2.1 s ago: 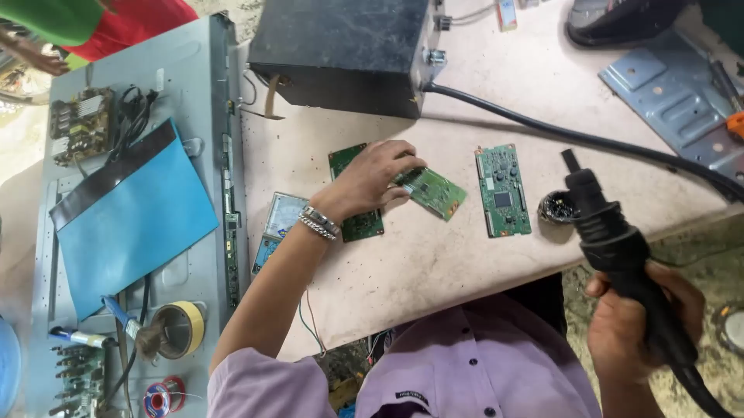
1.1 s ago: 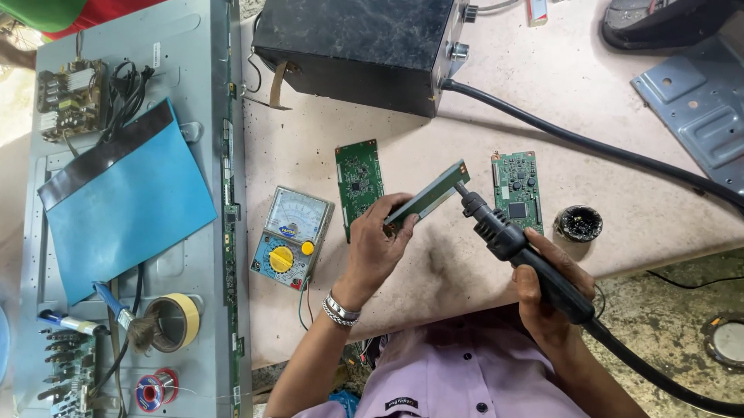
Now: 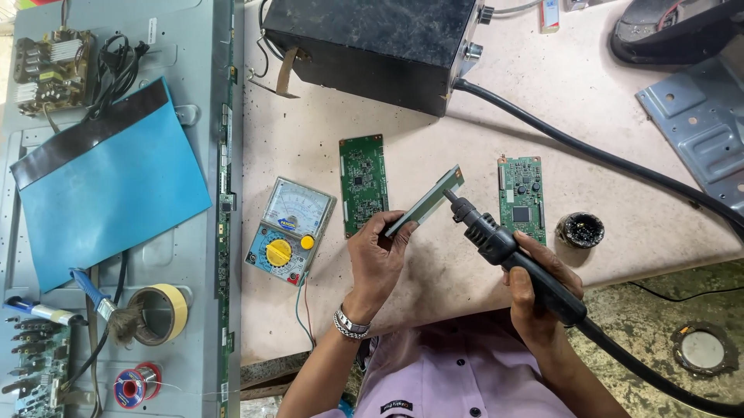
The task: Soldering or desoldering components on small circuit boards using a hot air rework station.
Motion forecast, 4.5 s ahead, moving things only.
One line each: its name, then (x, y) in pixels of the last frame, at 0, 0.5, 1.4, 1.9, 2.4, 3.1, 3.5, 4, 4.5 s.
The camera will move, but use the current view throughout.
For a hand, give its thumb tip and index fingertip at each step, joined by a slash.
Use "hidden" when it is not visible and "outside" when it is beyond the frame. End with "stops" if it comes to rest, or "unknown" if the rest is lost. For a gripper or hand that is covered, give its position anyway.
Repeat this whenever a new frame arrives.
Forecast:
black hot air gun: (516, 259) (514, 257) (520, 250) (517, 253) (517, 254) (530, 270) (523, 268) stops
right hand: (514, 268)/(516, 236) (515, 267)/(517, 237) (523, 260)/(524, 227) (519, 263)/(521, 234) (519, 265)/(521, 233) (537, 283)/(540, 250) (528, 279)/(533, 249) stops

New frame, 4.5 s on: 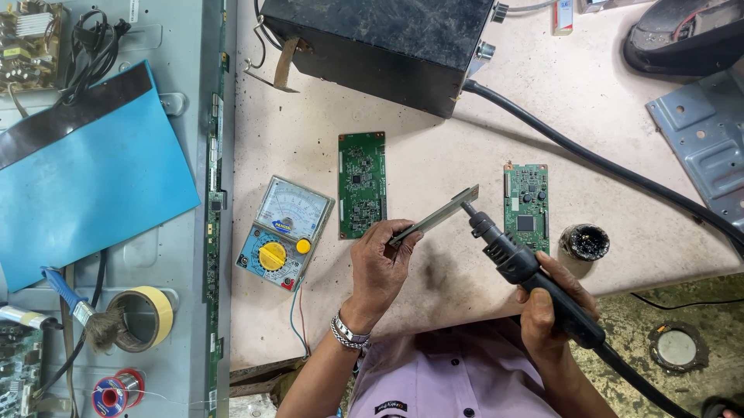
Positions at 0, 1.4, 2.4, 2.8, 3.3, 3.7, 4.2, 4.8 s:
black hot air gun: (532, 278) (542, 270) (545, 286) (538, 294) (546, 288) (534, 294) (543, 289) (543, 289)
right hand: (537, 289)/(541, 256) (549, 283)/(550, 251) (552, 299)/(553, 266) (543, 306)/(547, 276) (552, 303)/(558, 270) (541, 306)/(544, 275) (549, 304)/(554, 272) (549, 304)/(555, 272)

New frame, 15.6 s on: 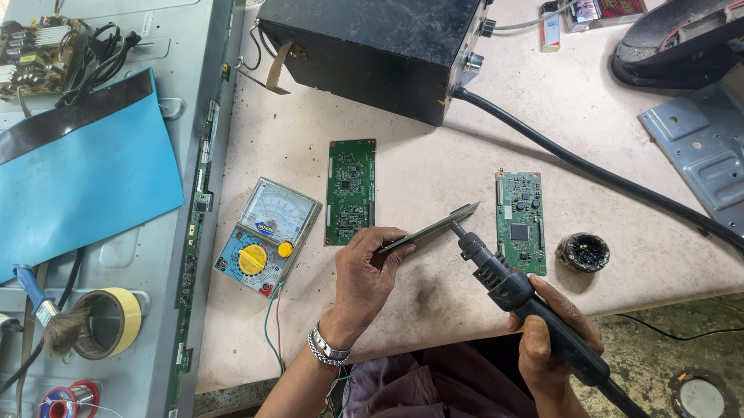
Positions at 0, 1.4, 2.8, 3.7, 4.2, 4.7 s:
black hot air gun: (528, 304) (531, 304) (545, 300) (528, 307) stops
left hand: (410, 244)/(406, 237) (411, 246)/(408, 236) (394, 255)/(405, 237) stops
right hand: (533, 315)/(535, 281) (537, 315)/(538, 281) (551, 314)/(556, 277) (534, 321)/(541, 284) stops

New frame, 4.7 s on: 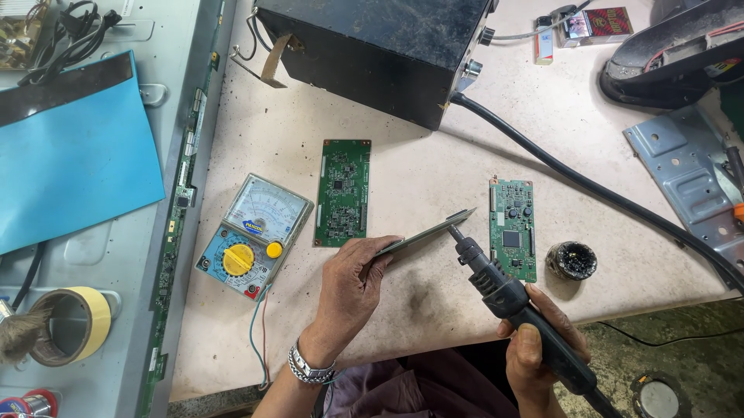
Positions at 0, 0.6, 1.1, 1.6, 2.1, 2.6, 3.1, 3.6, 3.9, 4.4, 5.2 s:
black hot air gun: (521, 311) (520, 310) (524, 309) (536, 303) (518, 310) (530, 308) (517, 313) (517, 316) (540, 312) (586, 309) (562, 300)
right hand: (525, 323)/(532, 289) (525, 323)/(531, 286) (529, 321)/(534, 288) (542, 317)/(547, 282) (524, 322)/(529, 286) (537, 318)/(540, 283) (521, 323)/(522, 290) (519, 327)/(523, 294) (542, 330)/(553, 298) (595, 331)/(600, 301) (572, 317)/(574, 280)

